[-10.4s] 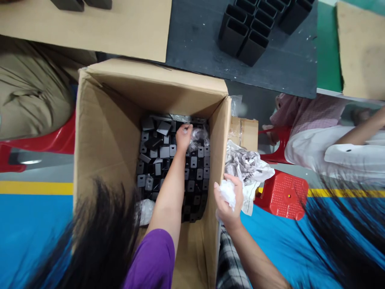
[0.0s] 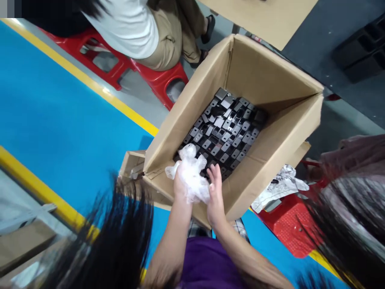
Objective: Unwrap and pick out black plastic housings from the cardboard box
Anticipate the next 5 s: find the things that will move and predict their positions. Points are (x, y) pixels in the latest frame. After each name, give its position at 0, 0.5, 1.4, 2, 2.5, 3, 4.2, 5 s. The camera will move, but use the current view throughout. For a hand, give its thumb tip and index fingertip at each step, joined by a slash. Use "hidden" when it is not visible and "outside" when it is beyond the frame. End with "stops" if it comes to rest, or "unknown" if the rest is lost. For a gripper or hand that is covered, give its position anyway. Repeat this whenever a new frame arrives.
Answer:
crumpled white plastic wad: (202, 182) (198, 180) (182, 184) (181, 170) (177, 176) hidden (195, 203) (198, 187)
ball of white plastic wrap: (188, 153) (188, 153) (188, 153) (188, 153) (187, 161) hidden (204, 189) hidden
small clear plastic scrap: hidden hidden hidden hidden hidden (196, 135) (212, 161) (214, 171)
right hand: (207, 185)/(214, 164) (197, 180)/(194, 172) (188, 174)/(181, 165) (197, 137)/(195, 134) (201, 137)/(197, 137) (199, 132)/(197, 133) (215, 151)/(216, 162) (212, 172)/(211, 165)

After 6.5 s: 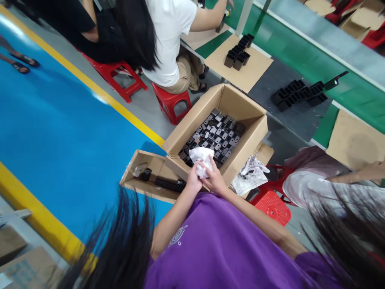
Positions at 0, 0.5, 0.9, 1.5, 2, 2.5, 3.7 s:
crumpled white plastic wad: (203, 167) (215, 164) (206, 168) (207, 170) (211, 166) (210, 165) (215, 169)
left hand: (199, 162)/(202, 162) (201, 163)/(206, 162) (201, 169)/(202, 175) (201, 173)/(199, 177) (206, 173)/(205, 174) (204, 170)/(201, 169) (211, 172)/(210, 172)
right hand: (200, 178)/(198, 165) (213, 166)/(210, 161) (204, 170)/(202, 164) (210, 174)/(205, 170) (213, 169)/(211, 165) (210, 172)/(209, 162) (214, 164)/(215, 162)

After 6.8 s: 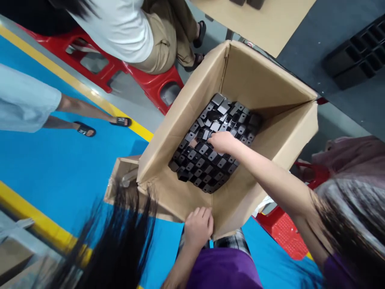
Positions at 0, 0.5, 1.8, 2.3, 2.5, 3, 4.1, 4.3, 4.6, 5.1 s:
pair of black plastic housings: hidden (202, 149) (207, 179) (191, 209) (185, 219) (177, 221) outside outside outside (201, 281)
pair of black plastic housings: hidden hidden hidden hidden (218, 166) (209, 166) (217, 264) (213, 258) (218, 268) (201, 250)
left hand: (207, 213)/(212, 211) (209, 214)/(214, 211) (210, 190)/(196, 170) (197, 219)/(189, 196) (191, 229)/(179, 207) (184, 232)/(170, 208) outside/(215, 282) outside/(219, 278) outside/(215, 255) (185, 242)/(212, 240)
right hand: (214, 149)/(211, 145) (202, 152)/(206, 144) (211, 177)/(209, 168) (216, 170)/(213, 167) (209, 162)/(212, 157) (201, 169)/(202, 167) outside/(218, 266) outside/(215, 264) outside/(213, 270) outside/(202, 256)

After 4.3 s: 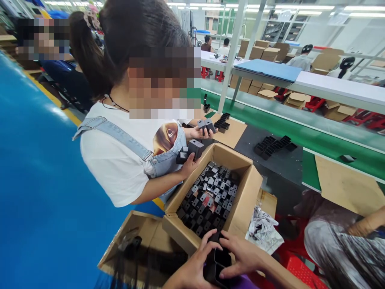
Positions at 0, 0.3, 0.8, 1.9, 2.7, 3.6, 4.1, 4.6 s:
pair of black plastic housings: (218, 267) (218, 272) (212, 261) (204, 268) outside outside (217, 261) (222, 265)
pair of black plastic housings: (218, 242) (221, 252) (211, 240) (204, 254) (192, 282) (189, 284) (213, 243) (222, 246)
pair of black plastic housings: hidden hidden hidden hidden (212, 212) (214, 216) (217, 219) (221, 226)
left hand: outside/(221, 253) outside/(219, 245) (203, 230)/(217, 239) (205, 270)/(205, 248) outside outside (210, 262)/(214, 247) (217, 264)/(222, 251)
right hand: (222, 284)/(220, 255) (223, 286)/(219, 262) (217, 268)/(212, 246) (208, 274)/(205, 255) (212, 217)/(211, 212) unknown

